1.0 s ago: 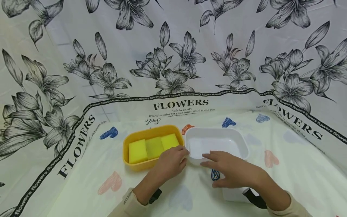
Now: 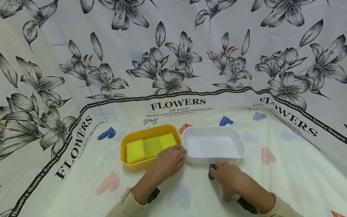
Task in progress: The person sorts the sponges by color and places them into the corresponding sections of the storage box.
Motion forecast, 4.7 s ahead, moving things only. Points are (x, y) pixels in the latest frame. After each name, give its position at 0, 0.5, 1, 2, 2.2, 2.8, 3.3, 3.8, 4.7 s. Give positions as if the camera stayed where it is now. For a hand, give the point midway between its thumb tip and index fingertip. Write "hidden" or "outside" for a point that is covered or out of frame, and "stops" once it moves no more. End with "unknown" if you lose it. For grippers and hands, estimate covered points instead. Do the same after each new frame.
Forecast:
white sponge: (227, 188) (216, 181) (217, 168) (216, 155) (216, 154) (212, 147) (209, 148) stops
right hand: (218, 187) (206, 181) (208, 168) (205, 161) (206, 162) (204, 153) (202, 152) (202, 149) (227, 180)

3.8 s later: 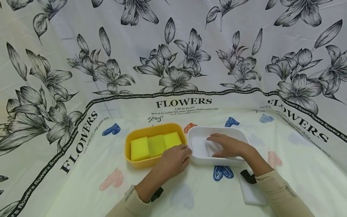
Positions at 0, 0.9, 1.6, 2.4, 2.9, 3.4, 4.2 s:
white sponge: (251, 191) (251, 191) (250, 189) (251, 182) (251, 171) (245, 163) (232, 151)
right hand: (207, 150) (234, 183) (241, 193) (241, 186) (241, 173) (236, 169) (235, 157)

